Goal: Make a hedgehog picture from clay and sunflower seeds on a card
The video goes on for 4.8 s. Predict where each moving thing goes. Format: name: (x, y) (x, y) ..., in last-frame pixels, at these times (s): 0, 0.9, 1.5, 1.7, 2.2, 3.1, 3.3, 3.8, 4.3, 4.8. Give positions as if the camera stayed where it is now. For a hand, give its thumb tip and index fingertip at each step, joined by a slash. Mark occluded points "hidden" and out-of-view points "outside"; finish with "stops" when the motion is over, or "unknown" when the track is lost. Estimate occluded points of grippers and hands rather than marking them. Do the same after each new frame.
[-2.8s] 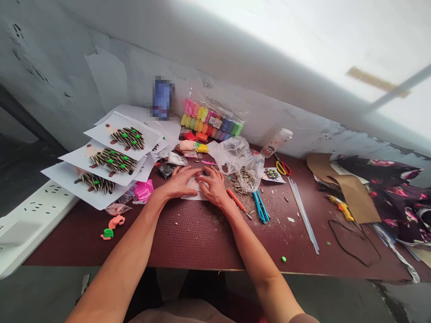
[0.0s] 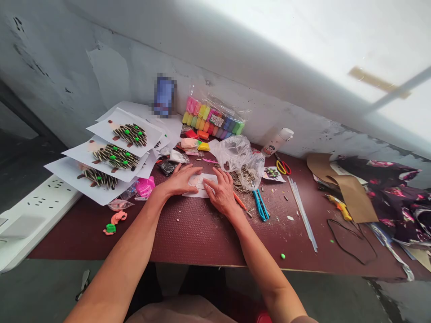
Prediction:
left hand: (196, 190)/(202, 170) (196, 188)/(202, 171) (192, 189)/(203, 173) (192, 190)/(203, 172) (193, 190)/(203, 172) (190, 190)/(202, 173) (191, 190)/(202, 173) (191, 190)/(202, 174) (191, 189)/(202, 173) (191, 183)/(200, 170)
right hand: (205, 185)/(202, 181) (199, 189)/(196, 184) (198, 192)/(194, 187) (197, 193)/(193, 188) (197, 192)/(194, 185) (200, 189)/(201, 181) (199, 191)/(200, 181) (197, 191)/(198, 184) (196, 190)/(197, 182) (199, 187)/(200, 181)

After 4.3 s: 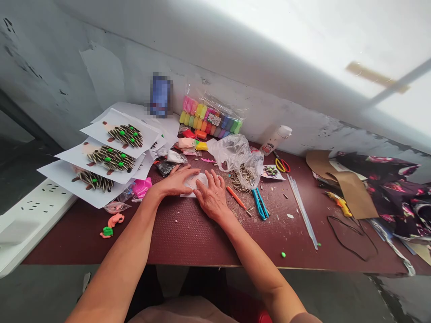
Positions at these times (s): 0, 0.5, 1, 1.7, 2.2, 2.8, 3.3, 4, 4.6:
white clay in clear plastic wrapper: (176, 157) (176, 157) (176, 157) (176, 157) (176, 157) (176, 155) (182, 157) (206, 180) (205, 182)
left hand: (189, 190)/(200, 172) (189, 184)/(198, 169) (185, 173)/(191, 172) (186, 173)/(191, 173) (185, 173)/(191, 173) (180, 166)/(189, 162) (177, 161)/(181, 158) (209, 181)/(209, 179) (205, 185)/(206, 180)
right hand: (195, 190)/(195, 182) (197, 187)/(198, 181) (201, 184)/(199, 180) (202, 186)/(199, 181) (199, 192)/(195, 188) (206, 185)/(202, 180) (211, 181)/(206, 182) (215, 178)/(210, 181) (215, 181)/(214, 183)

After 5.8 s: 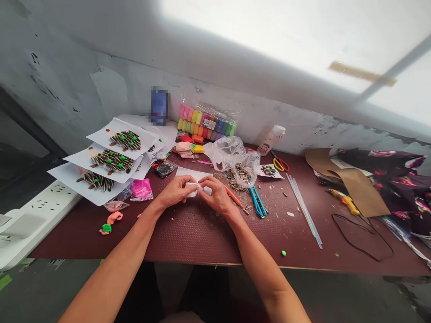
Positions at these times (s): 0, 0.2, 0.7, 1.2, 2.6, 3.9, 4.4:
white clay in clear plastic wrapper: (194, 187) (193, 184) (183, 157) (177, 153) stops
left hand: (202, 187)/(198, 189) (199, 184)/(196, 186) (177, 156)/(177, 152) (180, 166)/(187, 166) (188, 178)/(195, 180) (193, 196)/(196, 181) (192, 196)/(196, 182)
right hand: (198, 189)/(197, 191) (204, 185)/(203, 189) (207, 180)/(210, 180) (209, 180)/(209, 180) (206, 189)/(198, 191) (202, 195)/(201, 187) (206, 189)/(205, 184)

